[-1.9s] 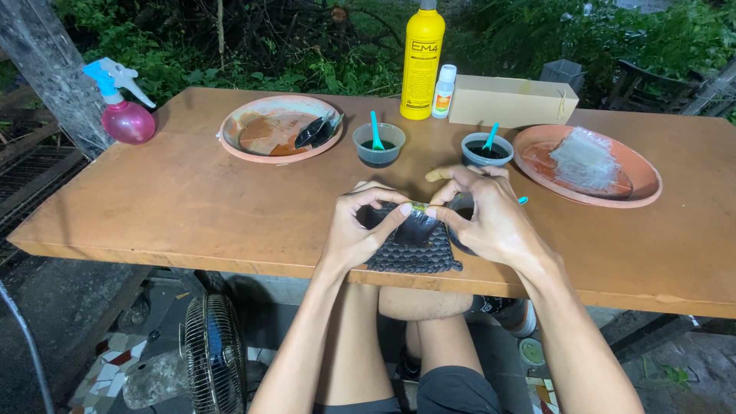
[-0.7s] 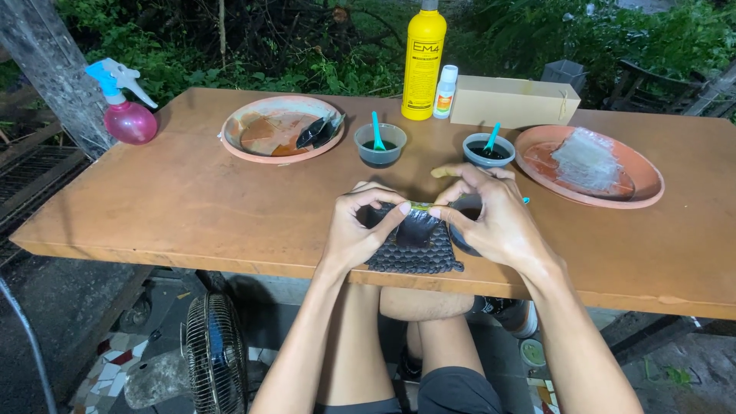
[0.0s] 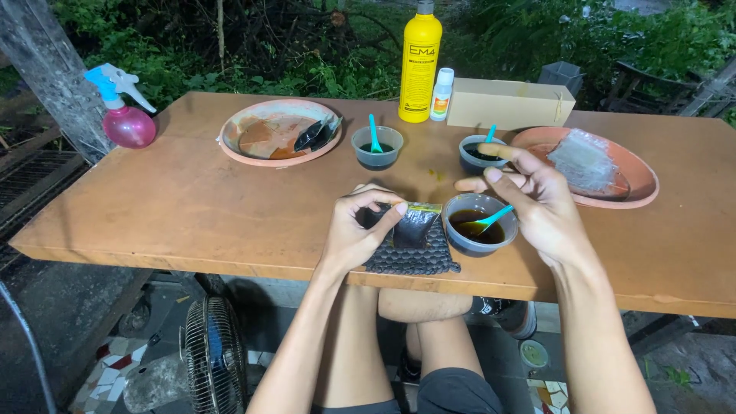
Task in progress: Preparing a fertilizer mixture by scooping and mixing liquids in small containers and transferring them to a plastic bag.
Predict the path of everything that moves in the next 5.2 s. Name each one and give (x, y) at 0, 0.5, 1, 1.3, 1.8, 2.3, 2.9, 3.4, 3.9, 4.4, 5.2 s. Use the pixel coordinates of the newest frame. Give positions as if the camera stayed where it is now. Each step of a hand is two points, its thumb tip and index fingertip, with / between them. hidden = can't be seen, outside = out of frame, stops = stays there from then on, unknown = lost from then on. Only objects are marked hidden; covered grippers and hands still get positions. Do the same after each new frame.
small zip bag of dark liquid: (414, 224) (407, 220) (359, 152) (310, 124) (281, 137) (289, 149) stops
left hand: (406, 208)/(406, 204) (400, 201)/(401, 202) (348, 129)/(350, 132) (300, 101)/(301, 105) (272, 120)/(273, 122) (279, 144)/(279, 145) (287, 162)/(281, 144) (310, 152)/(299, 129) (408, 279)/(399, 249) (395, 286)/(391, 261) (392, 289)/(385, 246)
right hand: (481, 175)/(471, 145) (564, 202)/(570, 163) (577, 195)/(579, 170) (574, 194)/(577, 171) (572, 195)/(574, 174) (567, 193)/(572, 172) (563, 192)/(572, 173) (566, 192)/(574, 176) (595, 196)/(598, 189) (417, 272)/(413, 252) (448, 276)/(469, 216)

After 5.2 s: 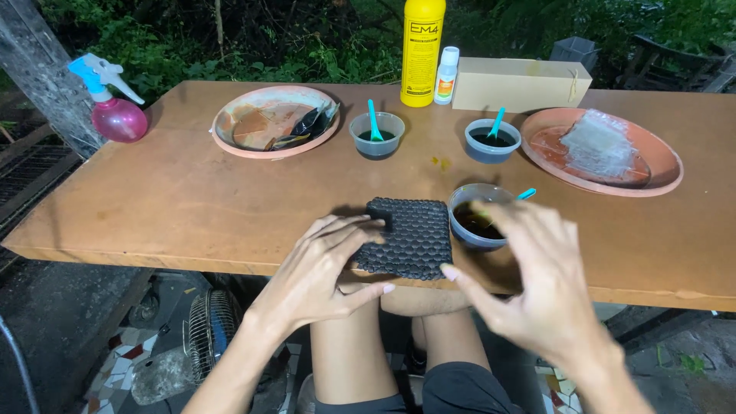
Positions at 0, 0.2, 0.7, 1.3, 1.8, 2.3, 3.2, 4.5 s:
plastic bowl of brown liquid with teal spoon: (478, 217) (478, 217) (485, 215) (450, 113) (440, 124) (437, 131) stops
plastic bowl of green liquid: (376, 136) (376, 136) (376, 136) (376, 136) (376, 136) (376, 136) (386, 126) (493, 224)
teal plastic spoon: (374, 123) (374, 123) (374, 123) (374, 123) (374, 123) (374, 123) (384, 106) (481, 210)
left hand: (392, 289)/(384, 243) (387, 228)/(372, 182) (330, 110)/(328, 78) (366, 139)/(362, 101) (366, 140)/(360, 100) (358, 132)/(356, 91) (343, 126)/(331, 82) (351, 132)/(343, 94)
right hand: (451, 275)/(475, 209) (477, 267)/(474, 152) (490, 251)/(462, 186) (443, 134)/(435, 107) (423, 136)/(434, 88) (400, 144)/(421, 73) (369, 134)/(383, 55) (593, 101)/(606, 75)

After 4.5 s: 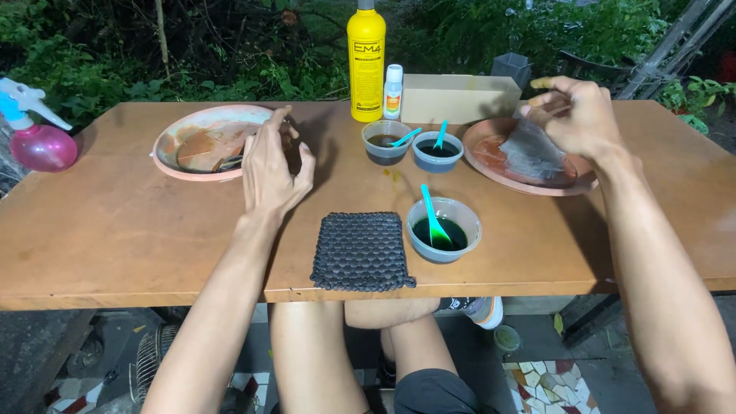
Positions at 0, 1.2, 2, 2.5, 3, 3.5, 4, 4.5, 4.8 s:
small clear zip bag: (531, 140) (537, 142) (537, 132) (538, 126) (544, 123) (543, 108) (400, 141) (396, 172) (396, 169)
left hand: (300, 148)/(289, 112) (301, 150)/(291, 112) (301, 150)/(291, 113) (302, 149)/(293, 113) (303, 151)/(294, 113) (322, 142)/(315, 103) (374, 116)/(370, 83) (378, 171)/(380, 137) (377, 171)/(384, 136)
right hand: (521, 111)/(531, 88) (553, 139)/(553, 119) (557, 132)/(553, 114) (542, 122)/(554, 130) (576, 106)/(577, 94) (561, 89)/(559, 92) (415, 115)/(401, 114) (392, 154)/(391, 152) (390, 154)/(393, 148)

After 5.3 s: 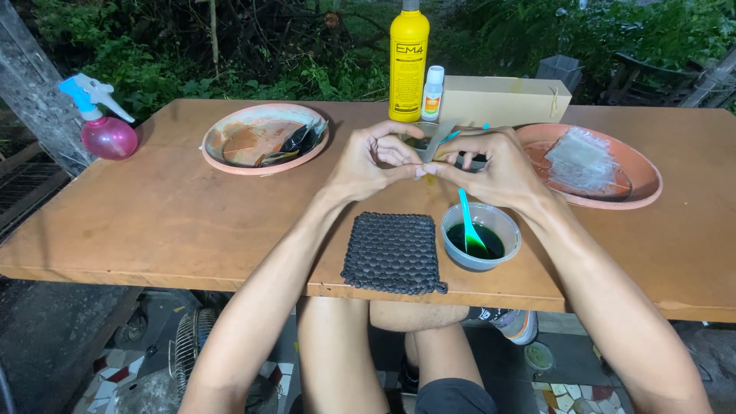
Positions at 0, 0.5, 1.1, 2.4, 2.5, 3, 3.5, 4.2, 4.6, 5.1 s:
small clear zip bag: (437, 143) (419, 150) (418, 143) (430, 167) (430, 166) (423, 163) (425, 163) (434, 171) (439, 183) (416, 133)
left hand: (425, 177)/(428, 134) (431, 183)/(430, 133) (425, 175)/(425, 117) (416, 174)/(438, 154) (415, 172)/(438, 152) (417, 170)/(432, 146) (413, 171)/(434, 146) (415, 169)/(427, 172) (435, 177)/(427, 174) (408, 124)/(396, 127)
right hand: (432, 169)/(434, 165) (441, 171)/(428, 167) (439, 171)/(430, 160) (453, 171)/(466, 178) (452, 170)/(461, 176) (441, 178)/(422, 163) (437, 169)/(439, 171) (456, 176)/(447, 168) (454, 159)/(451, 168) (433, 167)/(437, 157)

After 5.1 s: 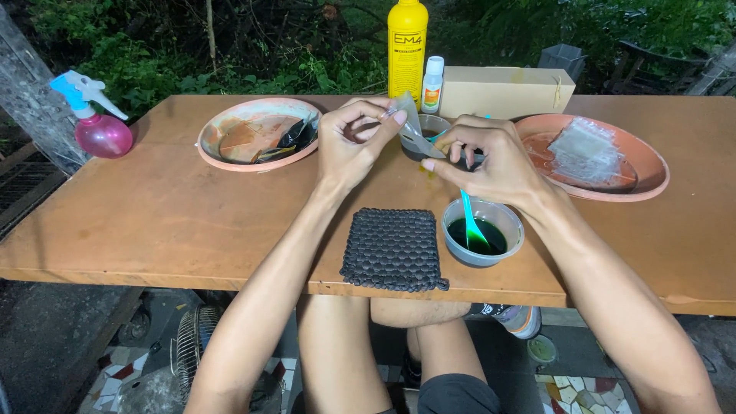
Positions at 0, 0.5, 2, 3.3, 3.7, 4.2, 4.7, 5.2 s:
small clear zip bag: (414, 127) (414, 122) (420, 152) (419, 161) (418, 168) (408, 163) (410, 163) (419, 186)
left hand: (406, 118)/(393, 121) (399, 105)/(396, 105) (416, 142)/(406, 92) (432, 168)/(431, 116) (431, 165)/(433, 140) (425, 170)/(416, 138) (422, 156)/(421, 122) (432, 180)/(431, 159)
right hand: (433, 161)/(436, 152) (438, 150)/(448, 145) (451, 145)/(445, 111) (437, 157)/(432, 152) (443, 159)/(439, 126) (471, 165)/(464, 165) (462, 200)/(459, 194) (463, 196)/(454, 189)

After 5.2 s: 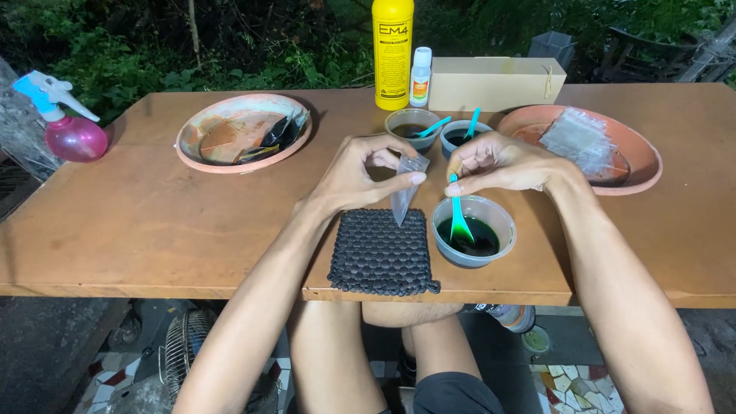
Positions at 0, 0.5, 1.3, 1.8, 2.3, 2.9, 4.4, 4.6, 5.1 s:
teal plastic spoon: (457, 210) (455, 211) (475, 158) (447, 134) (433, 147) (432, 150) (463, 182) (460, 193) (459, 204)
left hand: (419, 180)/(417, 157) (418, 180)/(418, 141) (422, 184)/(419, 123) (425, 191)/(421, 120) (419, 194)/(422, 125) (417, 199)/(429, 164) (414, 186)/(416, 172) (418, 190)/(422, 161) (421, 193)/(425, 158)
right hand: (452, 195)/(443, 187) (452, 190)/(446, 192) (477, 121)/(474, 129) (473, 96)/(470, 110) (456, 118)/(451, 118) (450, 126)/(442, 124) (461, 154)/(459, 159) (456, 168)/(456, 173) (452, 178)/(447, 184)

